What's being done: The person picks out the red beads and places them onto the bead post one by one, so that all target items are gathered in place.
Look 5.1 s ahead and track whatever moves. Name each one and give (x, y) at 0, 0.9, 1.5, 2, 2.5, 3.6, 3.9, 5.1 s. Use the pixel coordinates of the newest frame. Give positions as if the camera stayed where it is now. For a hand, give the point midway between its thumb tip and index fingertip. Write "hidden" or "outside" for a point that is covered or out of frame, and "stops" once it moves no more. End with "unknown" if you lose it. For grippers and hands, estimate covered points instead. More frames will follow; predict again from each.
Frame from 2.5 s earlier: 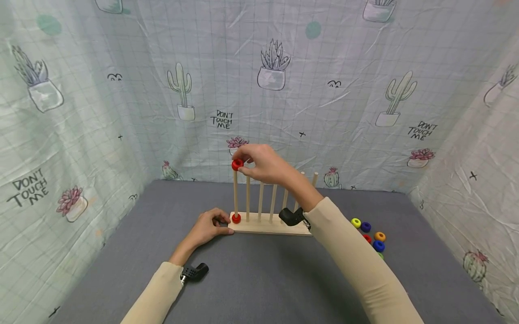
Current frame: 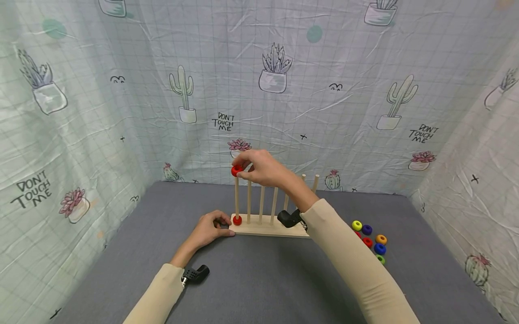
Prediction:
red ring bead: (237, 170) (237, 216) stops
right hand: (233, 172) (234, 171) (243, 173) (255, 181) (264, 190) (285, 210) (292, 214) (332, 216)

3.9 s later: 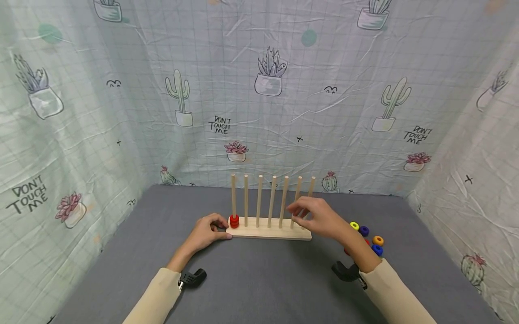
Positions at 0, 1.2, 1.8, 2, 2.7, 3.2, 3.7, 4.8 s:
right hand: (288, 216) (329, 217) (342, 226) (343, 229) (342, 233) (341, 232) (340, 230) (331, 230)

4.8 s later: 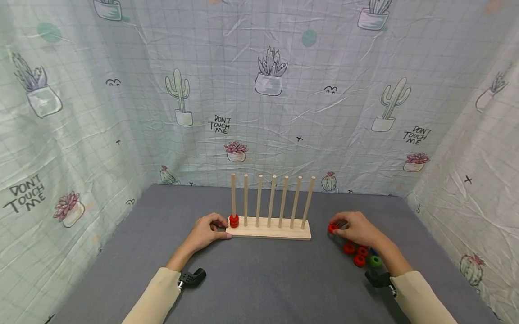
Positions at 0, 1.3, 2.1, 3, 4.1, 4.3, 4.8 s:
red ring bead: (332, 229) (315, 231) (303, 231) (287, 228) (272, 221) (269, 218) (264, 214)
right hand: (330, 230) (313, 232) (300, 233) (283, 230) (268, 223) (266, 222) (261, 216)

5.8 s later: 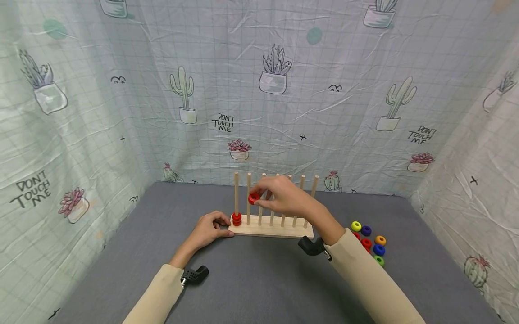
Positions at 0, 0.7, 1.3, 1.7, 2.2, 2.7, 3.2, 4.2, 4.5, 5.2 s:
red ring bead: (254, 198) (248, 188) (243, 181) (241, 174) (239, 168) stops
right hand: (250, 202) (245, 191) (239, 183) (237, 176) (235, 170) stops

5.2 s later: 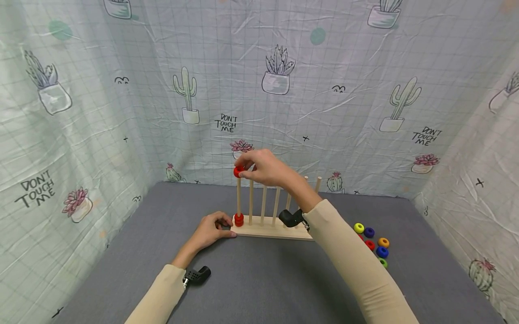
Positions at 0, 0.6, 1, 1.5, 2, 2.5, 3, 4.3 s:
red ring bead: (239, 171) (239, 171) (239, 212) stops
right hand: (236, 172) (236, 172) (239, 169) (250, 171) (262, 189) (276, 205) (286, 216) (332, 227)

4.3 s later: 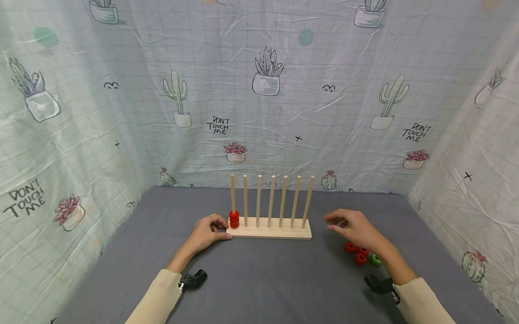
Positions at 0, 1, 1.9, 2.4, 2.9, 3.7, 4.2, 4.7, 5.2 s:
red ring bead: (353, 236) (353, 236) (352, 236) (351, 235) (352, 232) (342, 229) (337, 230) (331, 231) (325, 230)
right hand: (325, 225) (350, 234) (350, 238) (349, 238) (349, 234) (340, 232) (335, 232) (329, 232) (323, 232)

